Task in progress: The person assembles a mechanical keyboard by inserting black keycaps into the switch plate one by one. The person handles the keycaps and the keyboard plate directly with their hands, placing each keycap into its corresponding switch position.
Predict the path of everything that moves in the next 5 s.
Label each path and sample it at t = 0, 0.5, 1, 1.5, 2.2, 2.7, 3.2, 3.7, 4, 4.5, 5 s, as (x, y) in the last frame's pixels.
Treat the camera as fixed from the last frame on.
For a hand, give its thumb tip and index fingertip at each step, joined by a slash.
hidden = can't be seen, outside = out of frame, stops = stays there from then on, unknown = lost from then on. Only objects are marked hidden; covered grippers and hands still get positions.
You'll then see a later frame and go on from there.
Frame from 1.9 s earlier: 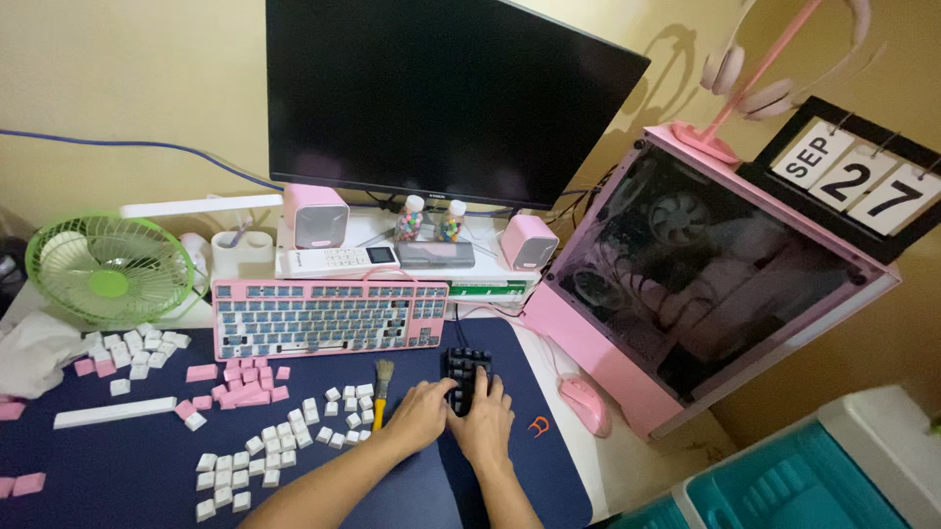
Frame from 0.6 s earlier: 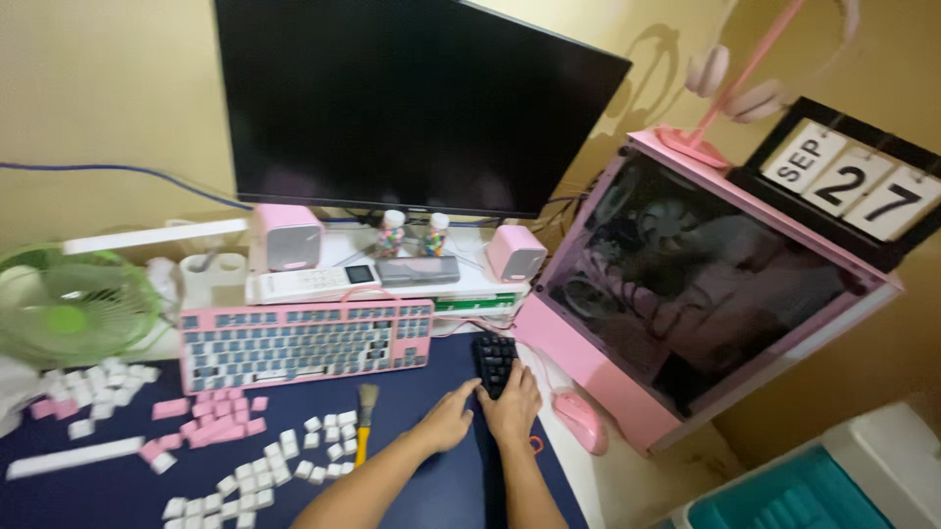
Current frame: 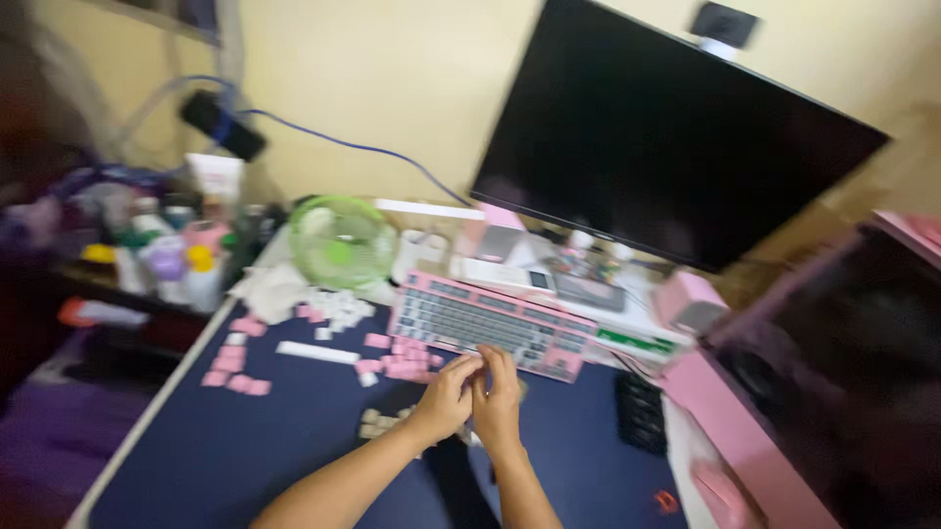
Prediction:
long pink keycap: (403, 367) (403, 367) (403, 367) (403, 367) (403, 367) (403, 367) (403, 367) (265, 420) (263, 415) (289, 398) (302, 402)
left hand: (472, 385)/(485, 360) (396, 388)/(404, 378) (319, 397)/(320, 374) (250, 346)/(247, 320) (377, 435)/(387, 411) (272, 382)/(277, 365) (267, 430)/(264, 402) (254, 433)/(254, 415) (257, 427)/(257, 410) (287, 408)/(291, 396) (302, 408)/(308, 398)
right hand: (477, 373)/(480, 348) (408, 397)/(410, 375) (460, 386)/(463, 378) (457, 367)/(468, 360) (405, 409)/(413, 396) (415, 399)/(420, 387) (312, 411)/(311, 396) (306, 405)/(312, 397) (301, 414)/(302, 399) (296, 412)/(301, 399) (313, 413)/(309, 385)

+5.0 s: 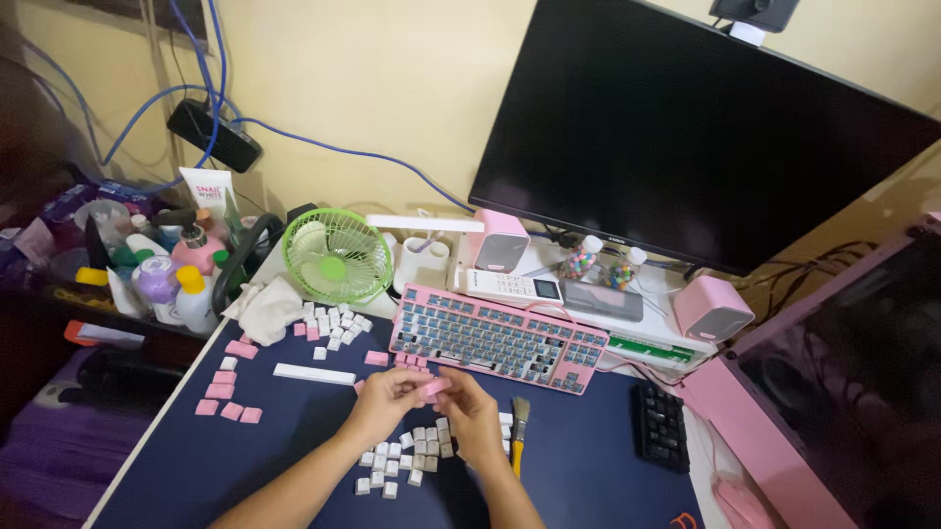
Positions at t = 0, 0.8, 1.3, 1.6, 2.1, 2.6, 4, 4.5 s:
long pink keycap: (434, 386) (483, 386) (519, 400) (526, 398) (531, 379) (539, 364) (542, 365) (546, 367)
left hand: (430, 391)/(435, 382) (483, 412)/(479, 384) (519, 410)/(518, 386) (513, 390)/(516, 382) (524, 382)/(524, 372) (518, 383)/(531, 369) (524, 382)/(537, 365) (532, 374)/(536, 368)
right hand: (440, 398)/(439, 371) (484, 395)/(489, 380) (526, 417)/(525, 397) (528, 420)/(533, 393) (542, 394)/(547, 380) (549, 377)/(550, 366) (549, 370)/(553, 366) (545, 377)/(549, 363)

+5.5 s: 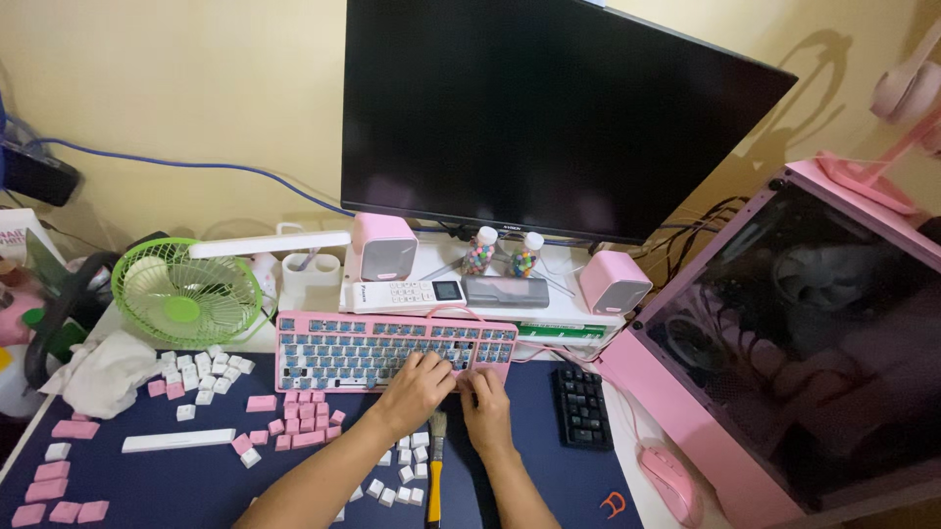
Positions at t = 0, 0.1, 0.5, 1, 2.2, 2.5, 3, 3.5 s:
long pink keycap: (457, 376) (457, 376) (458, 377) (458, 376) (405, 412) (358, 429) (301, 461) hidden
left hand: (445, 389)/(448, 382) (445, 391)/(450, 384) (445, 388)/(450, 383) (446, 390)/(449, 386) (397, 416)/(396, 410) (347, 435)/(343, 431) (284, 469)/(284, 465) (323, 421)/(323, 386)
right hand: (463, 384)/(466, 376) (463, 383)/(465, 376) (463, 385)/(465, 378) (462, 384)/(466, 378) (414, 420)/(419, 410) (368, 435)/(369, 426) (312, 467)/(310, 464) (337, 432)/(356, 388)

